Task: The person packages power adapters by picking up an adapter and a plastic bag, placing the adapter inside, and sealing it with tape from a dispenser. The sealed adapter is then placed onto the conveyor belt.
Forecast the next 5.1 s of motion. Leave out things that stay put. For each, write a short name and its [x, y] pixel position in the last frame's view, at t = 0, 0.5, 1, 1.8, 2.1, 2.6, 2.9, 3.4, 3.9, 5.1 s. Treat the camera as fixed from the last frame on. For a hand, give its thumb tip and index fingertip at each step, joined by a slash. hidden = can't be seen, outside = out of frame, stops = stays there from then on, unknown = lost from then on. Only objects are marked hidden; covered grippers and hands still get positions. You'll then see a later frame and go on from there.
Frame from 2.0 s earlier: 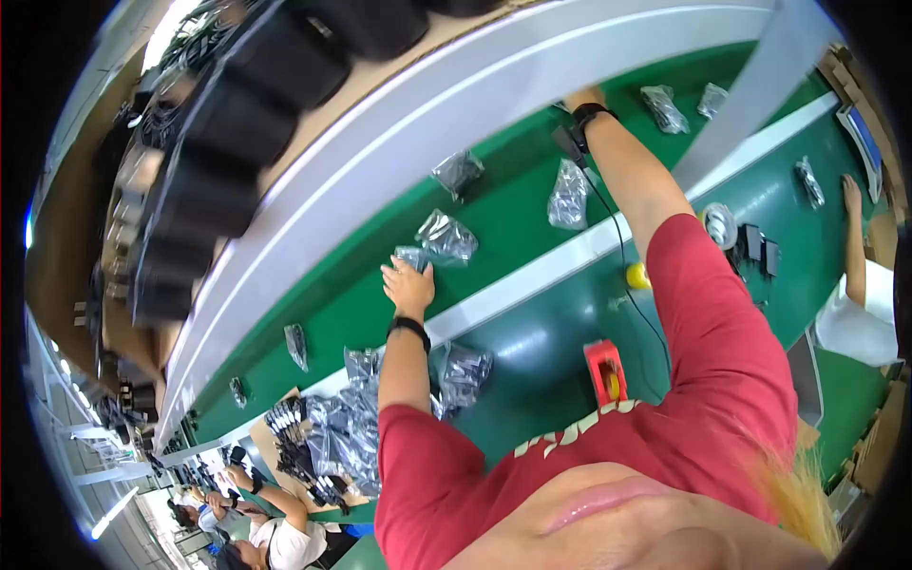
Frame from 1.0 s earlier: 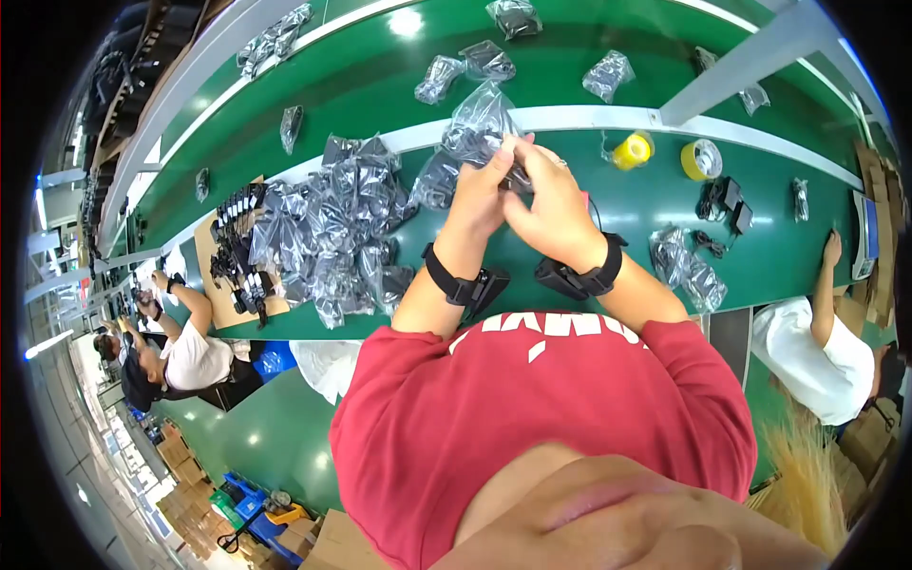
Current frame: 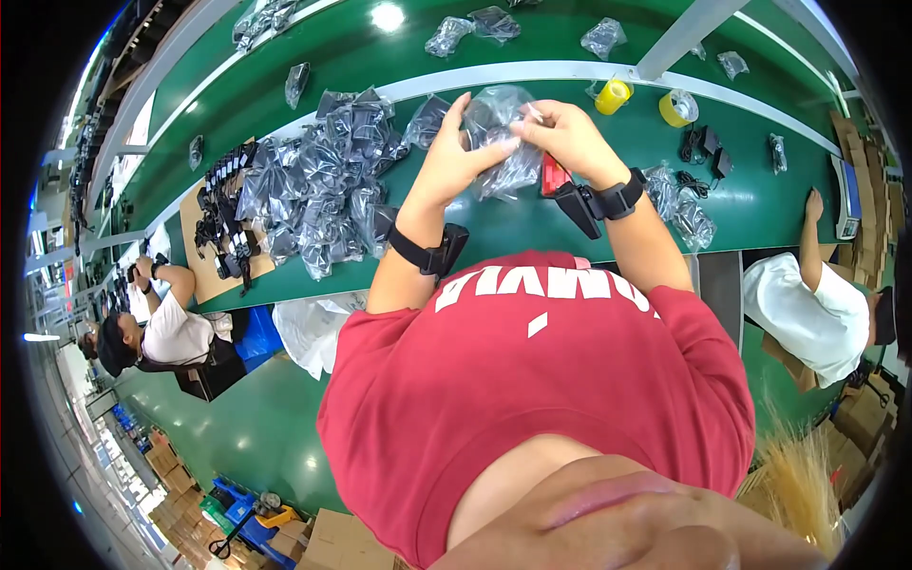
black adapter in clear bag: [502, 137] [498, 144] [496, 159] [520, 162] [517, 181] [530, 201] [529, 204] [523, 220] [501, 204] [514, 197]
left hand: [508, 146]/[470, 99] [445, 127]/[475, 132] [461, 114]/[474, 113] [508, 157]/[509, 135] [502, 160]/[508, 154] [489, 201]/[515, 205] [509, 245]/[502, 217] [521, 253]/[523, 180] [505, 234]/[487, 179] [513, 225]/[491, 172]
right hand: [517, 133]/[517, 126] [521, 161]/[539, 109] [502, 161]/[505, 151] [533, 163]/[525, 157] [533, 161]/[524, 158] [551, 205]/[564, 209] [550, 219]/[553, 202] [547, 224]/[542, 204] [564, 174]/[567, 176] [510, 211]/[523, 218]

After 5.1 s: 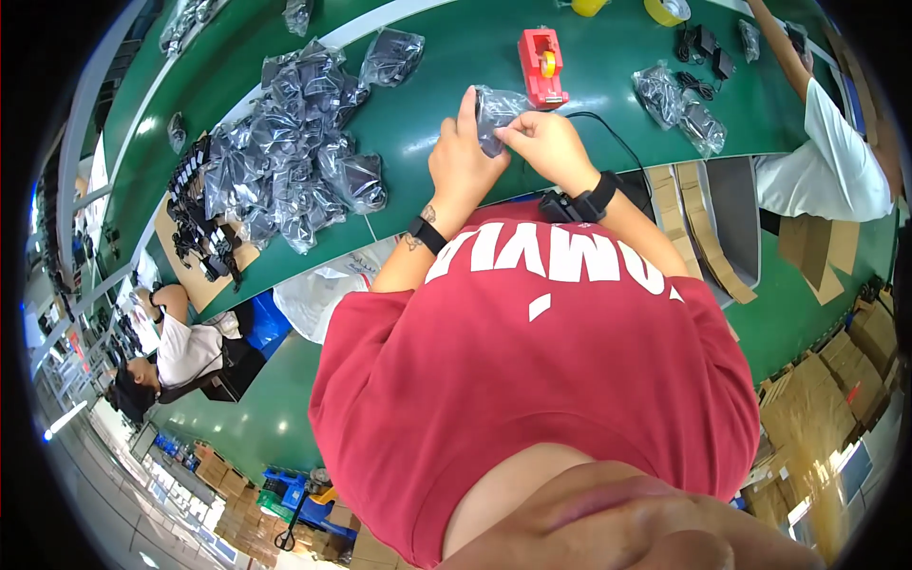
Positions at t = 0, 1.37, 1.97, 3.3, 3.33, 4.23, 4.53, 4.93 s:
black adapter in clear bag: [499, 117] outside outside stops
black adapter in clear bag: hidden outside outside [512, 3] [508, 8] [454, 110] [455, 125] [472, 123]
left hand: [503, 147]/[467, 93] outside outside [522, 41]/[435, 1] [528, 46]/[441, 0] [473, 137]/[435, 93] [475, 152]/[436, 110] [490, 149]/[453, 102]
right hand: [497, 133]/[513, 138] outside outside [528, 5]/[528, 13] [527, 10]/[527, 17] [555, 82]/[557, 84] [553, 102]/[553, 101] [557, 108]/[555, 117]

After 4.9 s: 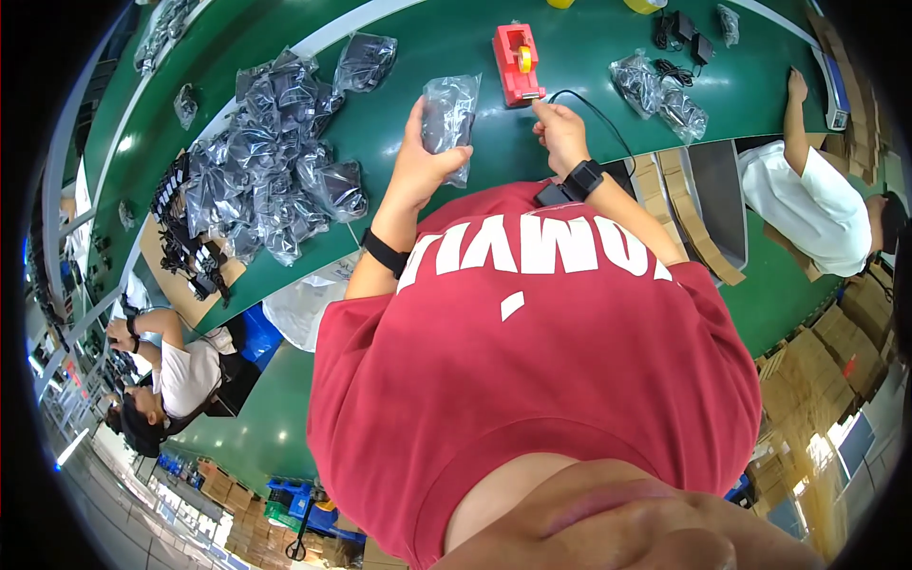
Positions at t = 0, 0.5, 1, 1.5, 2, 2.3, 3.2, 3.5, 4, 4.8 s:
black adapter in clear bag: [449, 125] [465, 105] [475, 125] [460, 91] [494, 83] [528, 80] outside outside outside outside
black adapter in clear bag: outside outside outside outside outside outside outside outside outside [565, 44]
left hand: [469, 150]/[428, 104] [479, 141]/[426, 82] [485, 152]/[464, 105] [475, 131]/[469, 84] [512, 132]/[487, 40] [545, 121]/[527, 32] outside/[571, 2] outside outside [606, 49]/[586, 22]
right hand: [534, 103]/[533, 112] [509, 133]/[513, 138] [489, 141]/[488, 130] [479, 114]/[498, 99] [508, 128]/[485, 106] [533, 98]/[515, 78] [620, 14]/outside outside outside [598, 35]/[600, 30]

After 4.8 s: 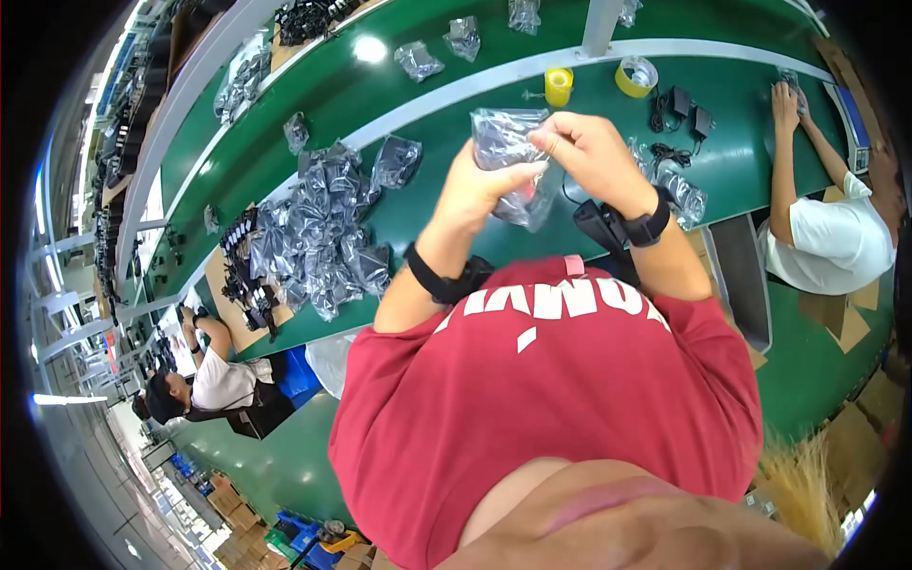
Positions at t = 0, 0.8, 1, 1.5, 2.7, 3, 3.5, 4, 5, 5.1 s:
black adapter in clear bag: [512, 160] [471, 235] [463, 240] [469, 238] [470, 225] [466, 235] [447, 229] [452, 108] [407, 55] [407, 55]
black adapter in clear bag: [462, 37] [462, 37] [462, 37] [462, 37] [462, 37] [462, 37] [462, 37] [462, 37] [465, 36] [466, 70]
left hand: [532, 162]/[528, 136] [481, 253]/[464, 203] [470, 258]/[462, 216] [475, 258]/[454, 209] [482, 242]/[455, 203] [474, 246]/[477, 215] [440, 232]/[476, 214] [451, 138]/[433, 90] [463, 35]/[463, 27] [452, 52]/[453, 45]
right hand: [537, 146]/[547, 138] [528, 189]/[533, 187] [530, 172]/[537, 170] [529, 215]/[530, 217] [483, 233]/[498, 241] [481, 241]/[492, 239] [486, 221]/[500, 206] [502, 130]/[509, 91] [476, 74]/[476, 38] [479, 82]/[497, 43]

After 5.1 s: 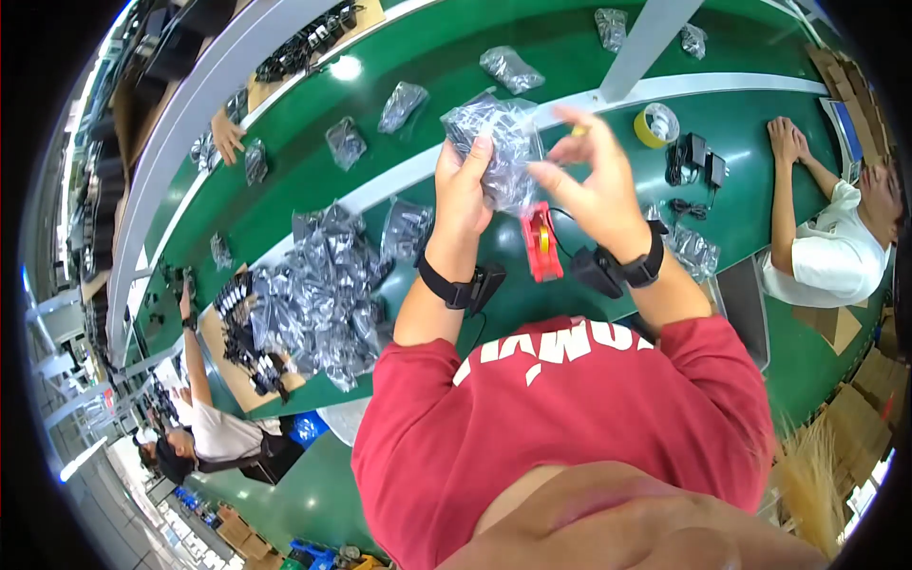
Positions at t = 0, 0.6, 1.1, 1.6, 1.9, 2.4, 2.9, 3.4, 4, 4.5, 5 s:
black adapter in clear bag: [497, 147] [501, 289] [502, 288] [497, 304] [502, 295] [489, 315] [482, 317] [501, 307] [498, 305] [508, 328] [507, 346]
left hand: [488, 134]/[484, 116] [520, 274]/[501, 216] [496, 251]/[466, 214] [522, 305]/[451, 230] [525, 304]/[456, 249] [502, 330]/[469, 281] [496, 328]/[455, 283] [512, 325]/[473, 279] [512, 319]/[470, 279] [513, 349]/[501, 292] [503, 346]/[531, 320]
right hand: [529, 185]/[545, 125] [528, 236]/[530, 239] [523, 265]/[542, 265] [524, 270]/[530, 280] [529, 259]/[529, 273] [641, 330]/[650, 325] [553, 289]/[555, 283] [558, 290]/[567, 295] [516, 310]/[535, 308] [520, 339]/[523, 316] [526, 348]/[532, 309]

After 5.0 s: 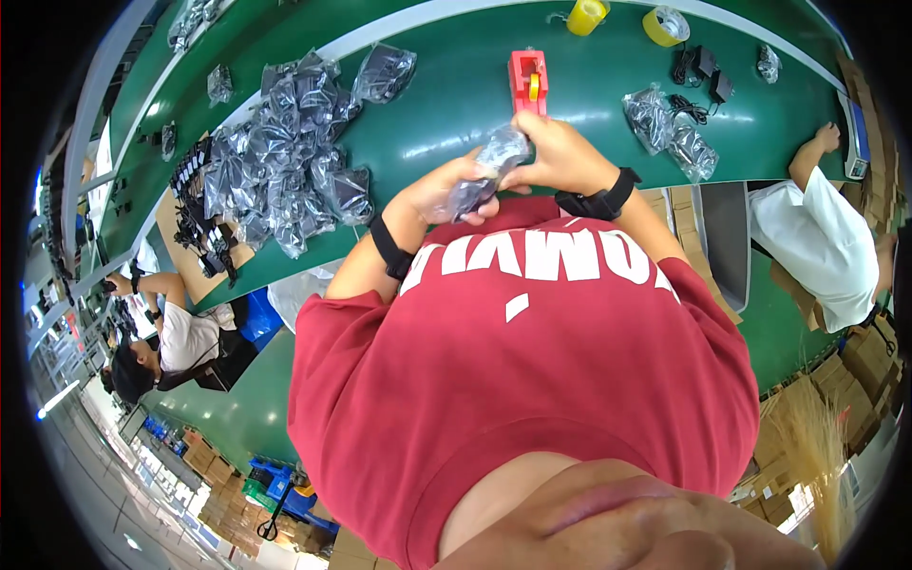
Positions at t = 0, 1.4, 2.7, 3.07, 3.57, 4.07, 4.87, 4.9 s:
black adapter in clear bag: [484, 171] outside outside outside hidden hidden hidden hidden
black adapter in clear bag: hidden outside [516, 79] [463, 130] [470, 142] [477, 143] [481, 157] [481, 159]
left hand: [480, 166]/[514, 154] outside [518, 113]/[474, 43] [477, 155]/[444, 105] [482, 164]/[447, 113] [490, 172]/[452, 113] [488, 172]/[492, 135] [484, 170]/[496, 142]
right hand: [506, 182]/[517, 139] [516, 9]/[514, 4] [530, 71]/[536, 65] [541, 104]/[551, 101] [537, 144]/[539, 149] [521, 153]/[526, 163] [495, 159]/[498, 144] [493, 158]/[499, 144]

